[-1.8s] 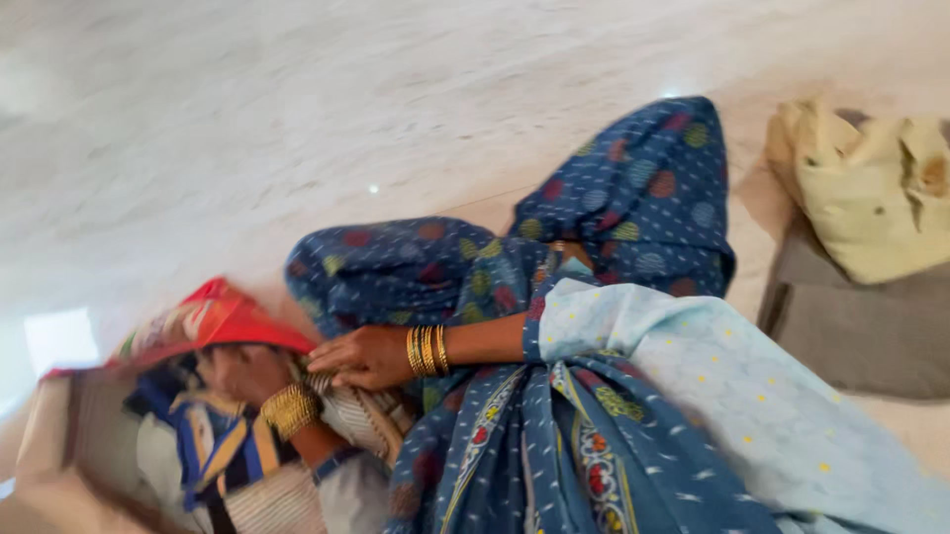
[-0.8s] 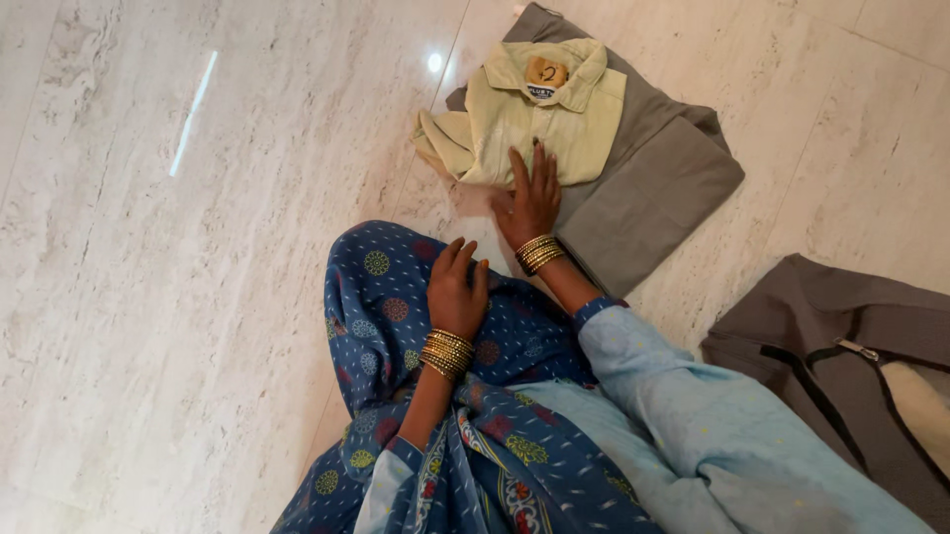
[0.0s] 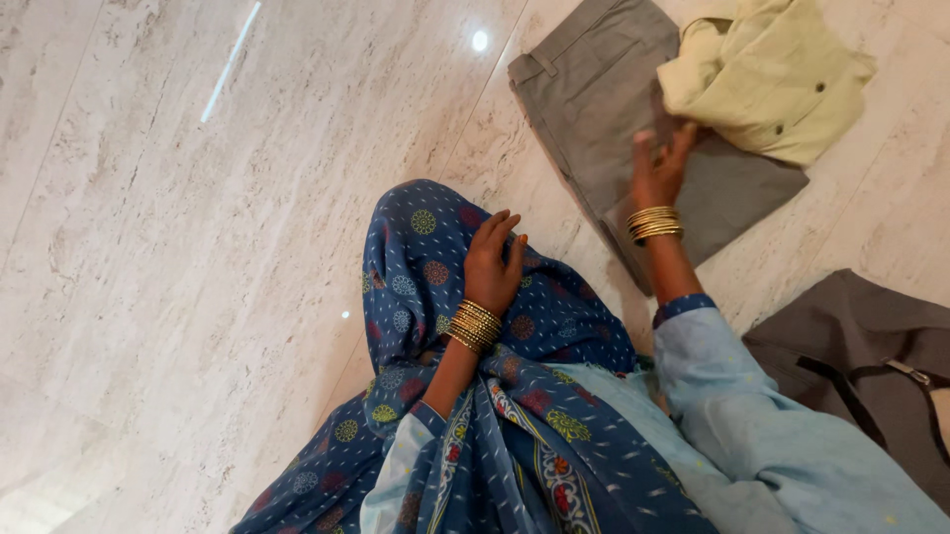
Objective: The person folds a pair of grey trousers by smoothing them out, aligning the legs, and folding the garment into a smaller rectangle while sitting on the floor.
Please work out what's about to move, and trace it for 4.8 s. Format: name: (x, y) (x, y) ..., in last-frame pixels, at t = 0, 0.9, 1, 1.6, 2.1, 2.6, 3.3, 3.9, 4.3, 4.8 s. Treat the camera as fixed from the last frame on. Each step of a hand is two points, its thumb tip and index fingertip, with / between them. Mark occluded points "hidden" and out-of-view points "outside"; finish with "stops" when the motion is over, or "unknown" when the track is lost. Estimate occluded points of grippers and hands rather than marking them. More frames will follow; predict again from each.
grey trousers: (631, 133) (589, 164) (573, 191) (496, 170) (269, 314) (254, 351) (266, 311) (289, 288) (294, 266) (299, 261)
folded pale yellow shirt: (769, 80) (742, 130) stops
left hand: (521, 239)/(517, 217) (489, 186)/(466, 192) (488, 183)/(476, 186) (410, 197)/(399, 179) (214, 503)/(224, 490) (289, 431)/(295, 460) (311, 371)/(265, 399) (347, 321)/(277, 354) stops
right hand: (639, 132)/(694, 117) (557, 227)/(561, 189) (538, 266)/(544, 228) (600, 188)/(597, 164) (400, 157)/(386, 139) (330, 327)/(312, 315) (360, 245)/(341, 217) (382, 169)/(359, 128) (388, 84)/(372, 36) (442, 24)/outside

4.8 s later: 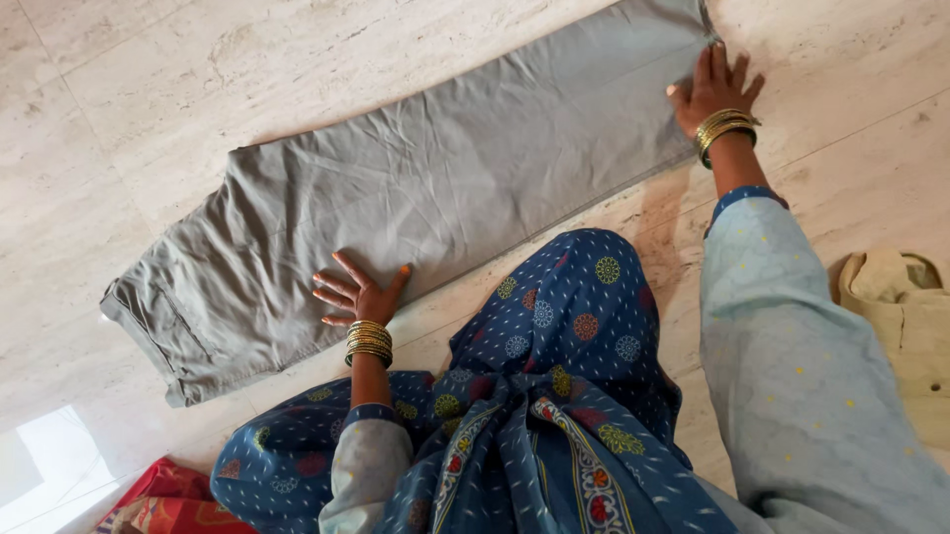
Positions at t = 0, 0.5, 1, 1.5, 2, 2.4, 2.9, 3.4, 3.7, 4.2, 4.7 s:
grey trousers: (416, 193) (409, 196) (397, 203) (404, 200) (401, 193) (398, 199) (402, 201) (383, 214) (380, 203) (413, 210) (413, 210)
left hand: (410, 274)/(332, 257) (410, 268)/(331, 254) (412, 269)/(336, 254) (412, 267)/(336, 251) (408, 266)/(331, 251) (405, 265)/(330, 251) (438, 257)/(401, 234) (299, 274)/(277, 282) (211, 321)/(207, 342) (361, 277)/(320, 258) (379, 250)/(338, 228)
right hand: (664, 94)/(697, 50) (658, 77)/(667, 47) (678, 18)/outside (538, 164)/(515, 141) (634, 179)/(613, 157) (657, 165)/(647, 141) (485, 212)/(480, 190) (487, 196)/(478, 184) (482, 210)/(476, 181) (377, 278)/(371, 232) (445, 190)/(460, 138)

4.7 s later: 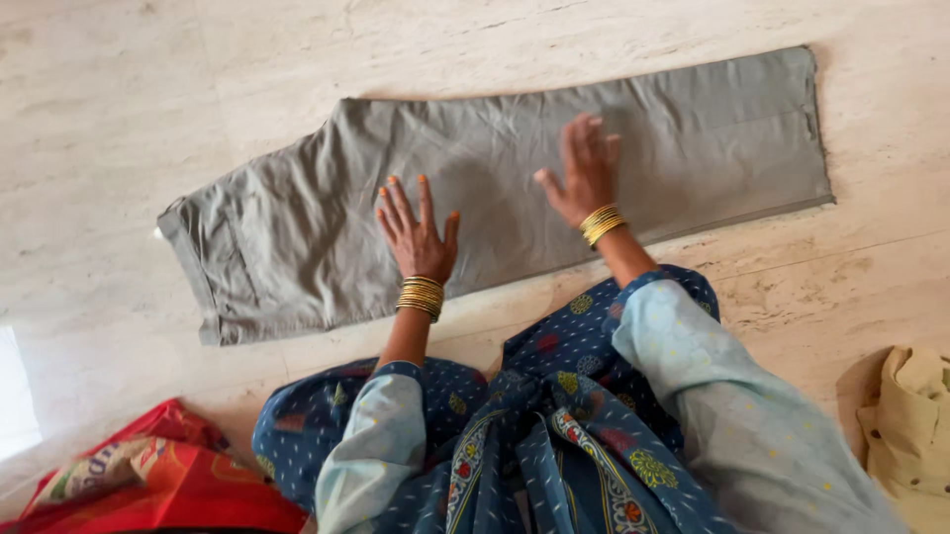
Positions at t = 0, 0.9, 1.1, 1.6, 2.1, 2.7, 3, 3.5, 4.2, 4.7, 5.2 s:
grey trousers: (490, 193) (490, 193) (490, 193) (490, 193) (490, 193) (490, 193) (490, 193) (490, 193) (516, 176) (519, 175) (522, 193)
left hand: (454, 212)/(420, 176) (473, 202)/(434, 168) (474, 202)/(432, 168) (475, 204)/(431, 168) (470, 200)/(424, 167) (472, 184)/(431, 155) (353, 200)/(300, 195) (261, 185)/(214, 185) (238, 202)/(165, 235) (227, 194)/(211, 236) (183, 242)/(189, 290)
right hand: (537, 172)/(570, 122) (631, 191)/(661, 134) (766, 136)/(828, 107) (676, 111)/(726, 62) (630, 205)/(659, 147) (639, 139)/(685, 102) (522, 226)/(537, 167) (511, 218)/(527, 160) (590, 179)/(619, 125) (842, 114)/(896, 123) (864, 100)/(878, 125)

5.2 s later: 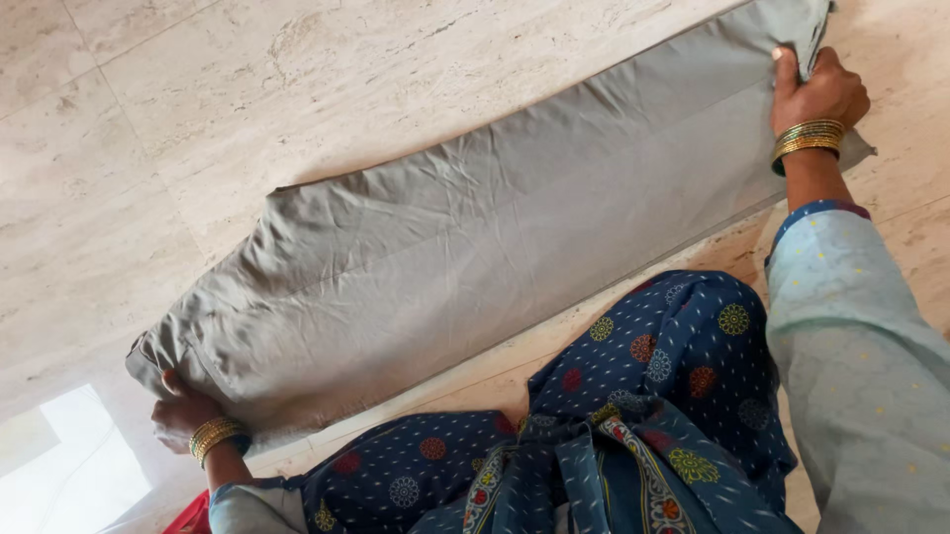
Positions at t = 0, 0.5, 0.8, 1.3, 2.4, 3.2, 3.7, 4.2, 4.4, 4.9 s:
grey trousers: (475, 237) (466, 243) (480, 270) (489, 245) (447, 251) stops
left hand: (167, 367)/(185, 408) (152, 343)/(159, 395) (148, 408)/(183, 447) (176, 359)/(143, 393) (429, 196)/(377, 184) (487, 262)/(446, 240) (505, 276)/(460, 248) (479, 302)/(439, 291) (404, 307)/(349, 344) (447, 302)/(383, 301)
right hand: (785, 62)/(809, 81) (790, 63)/(808, 99) (817, 49)/(813, 85) (777, 37)/(807, 39) (657, 179)/(701, 125) (656, 190)/(698, 138) (624, 234)/(638, 190) (548, 300)/(539, 253) (548, 298)/(540, 253) (539, 301)/(535, 263)

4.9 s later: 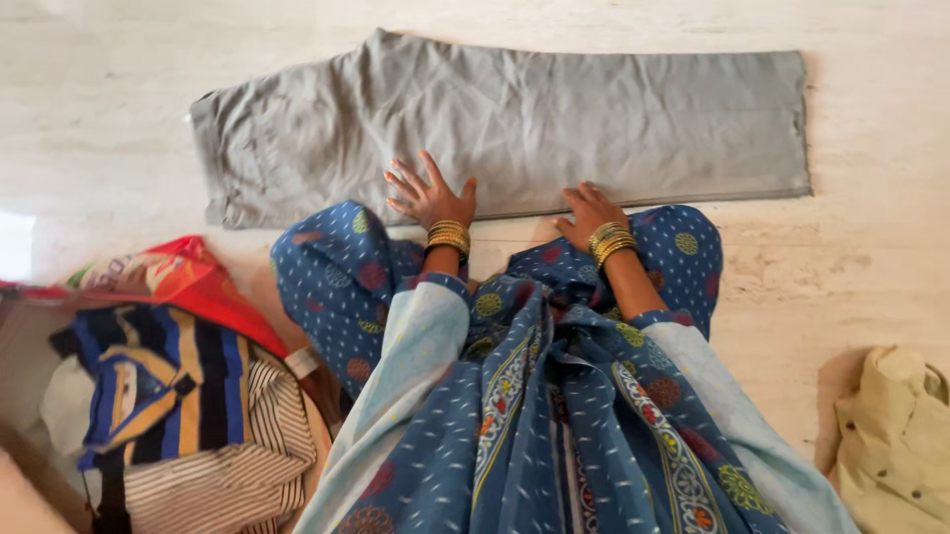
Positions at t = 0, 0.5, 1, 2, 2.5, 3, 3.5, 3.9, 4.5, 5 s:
grey trousers: (505, 131) (505, 131) (505, 131) (505, 131) (505, 131) (505, 131) (505, 131) (505, 131) (505, 131) (488, 121)
left hand: (474, 183)/(418, 151) (539, 177)/(511, 136) (548, 178)/(518, 134) (559, 178)/(525, 125) (557, 180)/(519, 129) (547, 173)/(509, 122) (541, 169)/(508, 124) (441, 121)/(405, 96) (361, 113)/(315, 105) (307, 130)/(277, 154)
right hand: (557, 221)/(568, 188) (532, 189)/(548, 146) (746, 138)/(801, 115) (671, 106)/(711, 62) (664, 164)/(703, 117) (666, 147)/(721, 97) (626, 97)/(672, 59) (499, 138)/(526, 89) (512, 142)/(541, 96) (524, 168)/(553, 124)

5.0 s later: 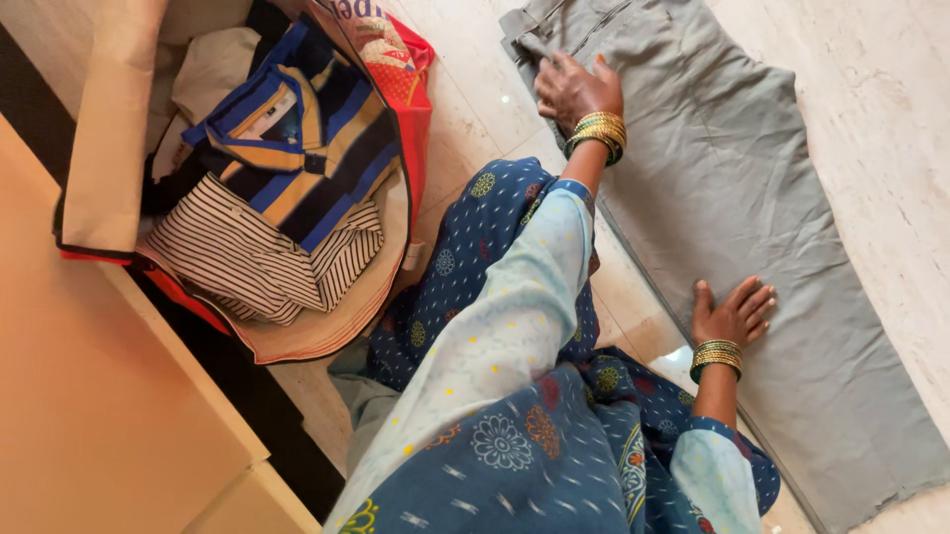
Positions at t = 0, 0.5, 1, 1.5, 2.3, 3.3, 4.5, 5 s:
grey trousers: (727, 223) (745, 242) stops
left hand: (601, 61)/(555, 50) (648, 77)/(617, 19) (717, 192)/(726, 130) (781, 257)/(816, 210) (850, 276)/(886, 234) (844, 339)/(882, 292) (731, 157)/(730, 102) (821, 248)/(858, 201)
right hand: (702, 283)/(761, 279) (705, 269)/(763, 266) (793, 293)/(860, 297) (765, 282)/(831, 266) (910, 323)/outside (895, 425)/outside (910, 418)/outside (894, 326)/outside

